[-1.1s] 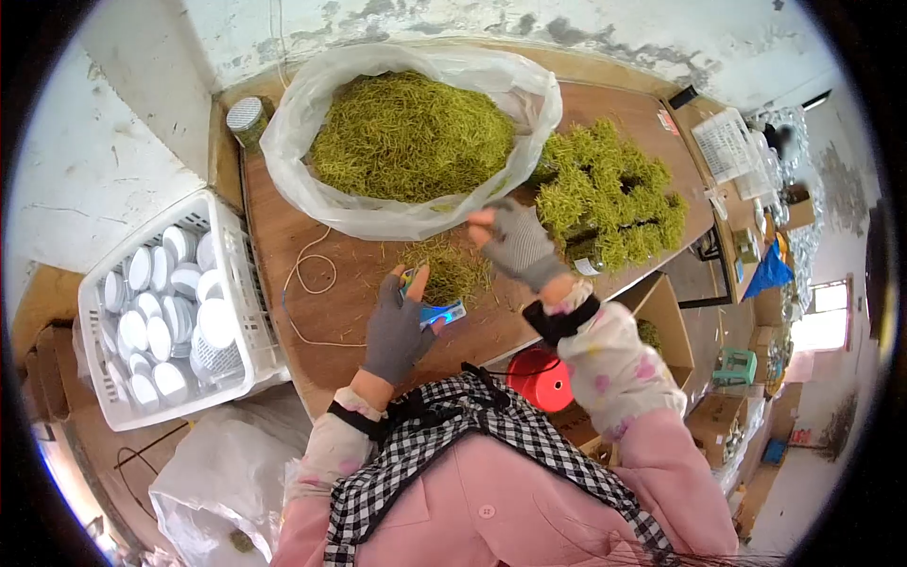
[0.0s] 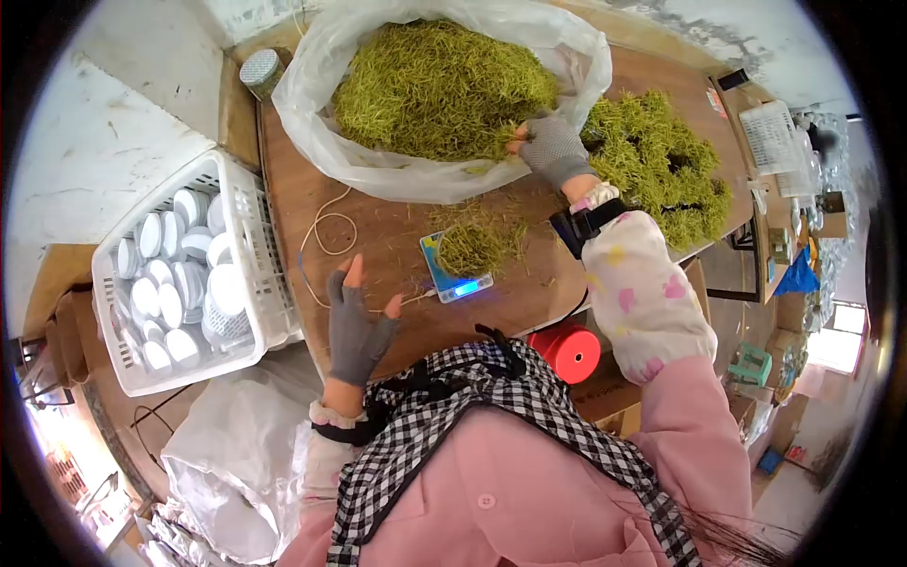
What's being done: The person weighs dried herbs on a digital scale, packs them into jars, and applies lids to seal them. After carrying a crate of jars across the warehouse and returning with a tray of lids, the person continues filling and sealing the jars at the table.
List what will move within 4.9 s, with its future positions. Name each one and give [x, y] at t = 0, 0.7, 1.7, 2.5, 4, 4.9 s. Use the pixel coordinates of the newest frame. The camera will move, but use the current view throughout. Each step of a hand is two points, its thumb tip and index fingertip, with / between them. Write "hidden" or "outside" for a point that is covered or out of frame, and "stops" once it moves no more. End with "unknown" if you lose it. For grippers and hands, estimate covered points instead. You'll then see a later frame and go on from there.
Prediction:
pinch of dried green herbs: [503, 140] [480, 255] hidden hidden hidden hidden
left hand: [398, 297]/[358, 251] [430, 299]/[407, 251] [463, 265]/[463, 235] [397, 291]/[358, 248] [457, 261]/[457, 248] [218, 282]/[197, 272]
right hand: [509, 143]/[521, 135] [483, 259]/[493, 246] [489, 251]/[492, 245] [517, 261]/[522, 250] [488, 243]/[497, 220] [470, 247]/[467, 228]

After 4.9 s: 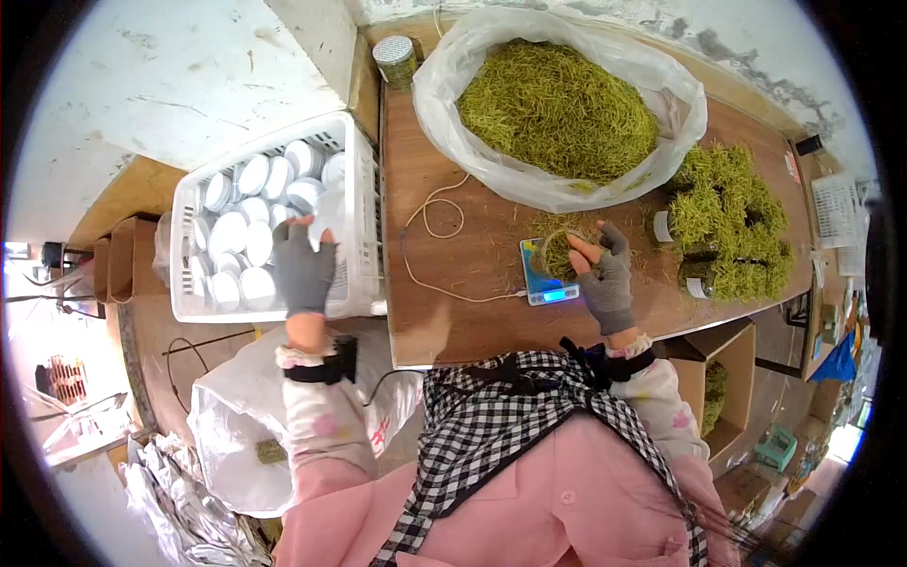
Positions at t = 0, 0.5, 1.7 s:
clear plastic jar: [326, 220] [326, 240] [541, 260]
left hand: [328, 228]/[307, 214] [321, 251]/[310, 230] [562, 252]/[565, 256]
right hand: [575, 251]/[576, 234] [653, 242]/[652, 227] [538, 300]/[593, 212]

